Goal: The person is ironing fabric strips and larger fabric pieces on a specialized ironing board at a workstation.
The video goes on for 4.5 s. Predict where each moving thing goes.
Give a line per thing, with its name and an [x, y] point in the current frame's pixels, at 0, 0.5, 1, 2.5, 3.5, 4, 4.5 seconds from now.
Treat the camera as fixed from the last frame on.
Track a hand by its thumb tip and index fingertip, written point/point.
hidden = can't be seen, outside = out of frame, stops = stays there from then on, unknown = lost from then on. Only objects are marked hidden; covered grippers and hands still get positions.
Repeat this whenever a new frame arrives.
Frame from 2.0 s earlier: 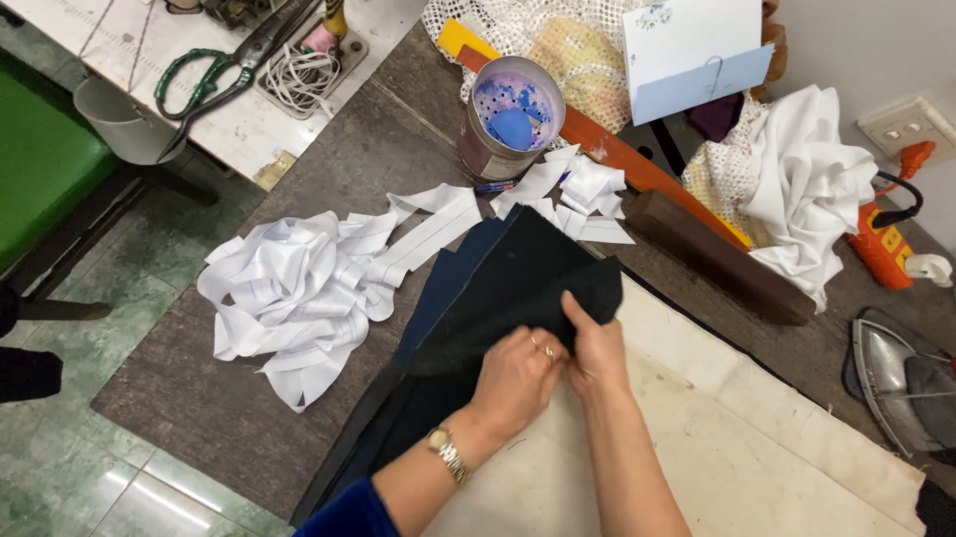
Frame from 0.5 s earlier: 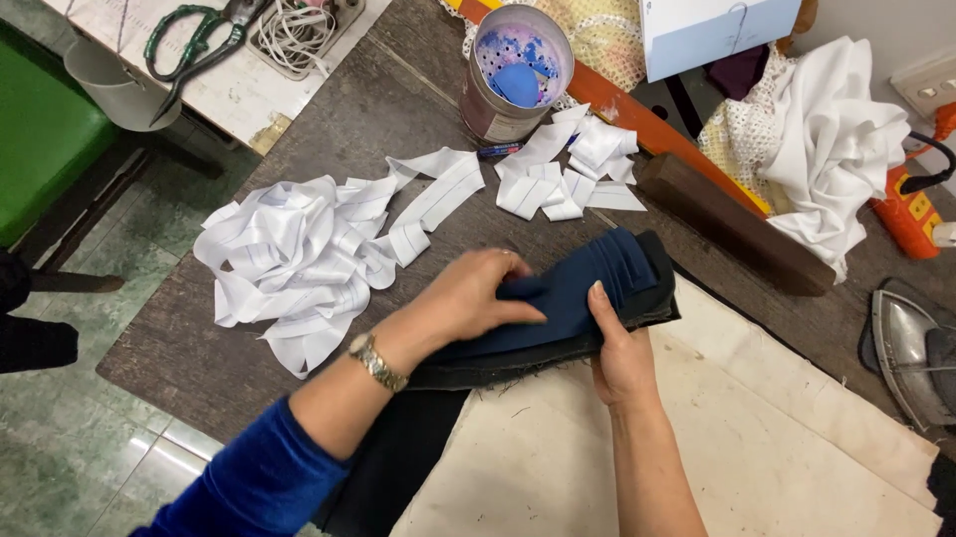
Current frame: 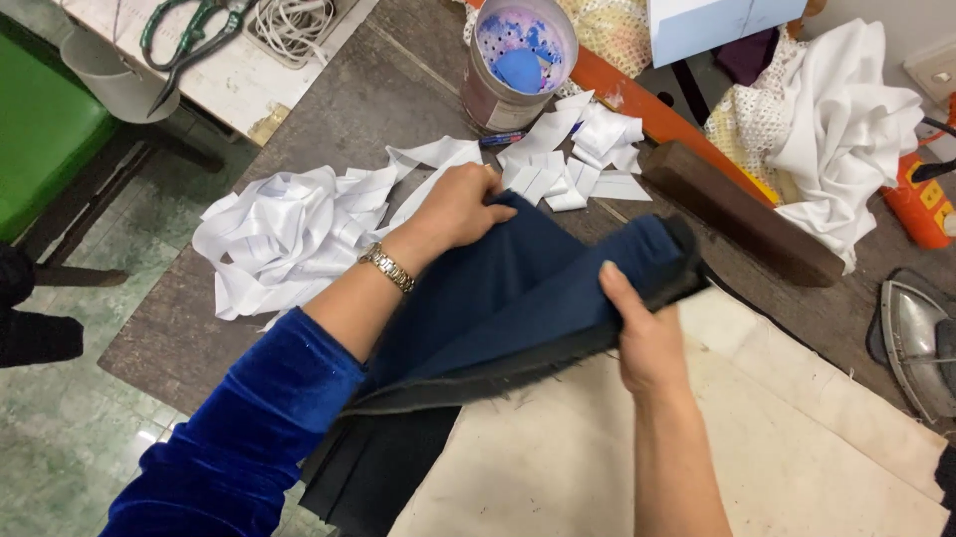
layered black and navy fabric: [508, 313] [442, 330] outside stops
stained cream pressing cloth: [717, 455] [717, 455] [717, 455] outside outside [714, 500] [702, 488]
left hand: [509, 210]/[499, 199] [490, 222]/[482, 214] [568, 276]/[586, 247] [674, 397]/[689, 354] [579, 357]/[587, 340] unknown
right hand: [600, 266]/[630, 244] [604, 338]/[617, 298] [633, 354]/[644, 311] outside outside outside outside

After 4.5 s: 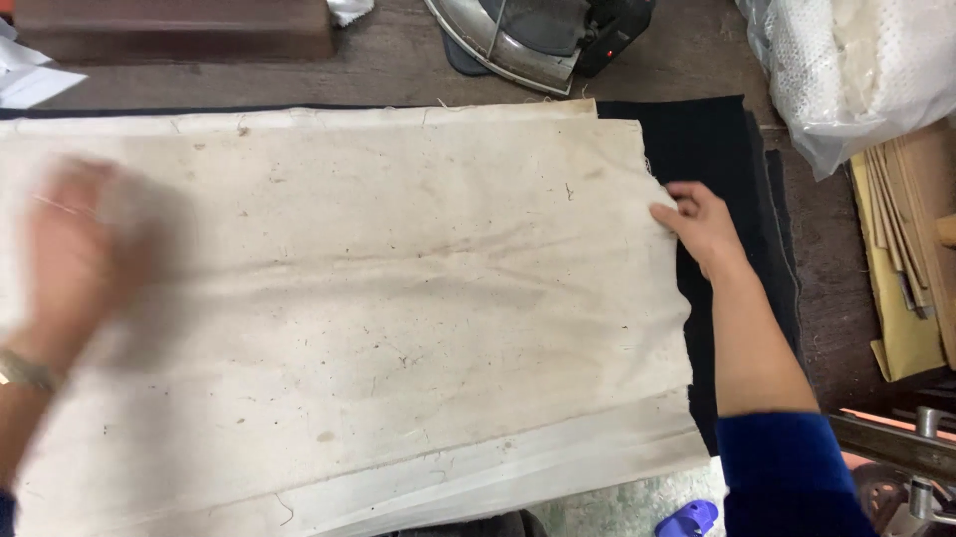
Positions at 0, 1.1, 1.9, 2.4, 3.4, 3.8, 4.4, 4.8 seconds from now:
stained cream pressing cloth: [344, 306] [354, 308] [347, 332] [343, 347] [343, 292] stops
left hand: [140, 220]/[127, 188] [132, 525]/[215, 474] outside/[311, 489] outside/[323, 519] [118, 235]/[64, 196] [349, 323]/[331, 270] [362, 338]/[342, 286] [88, 425]/[2, 388]
right hand: [653, 207]/[665, 192] [699, 393]/[653, 359] [673, 363]/[688, 346] [655, 372]/[658, 355] [621, 208]/[642, 175] [480, 290]/[487, 247] [423, 268]/[425, 223] [405, 275]/[413, 227]

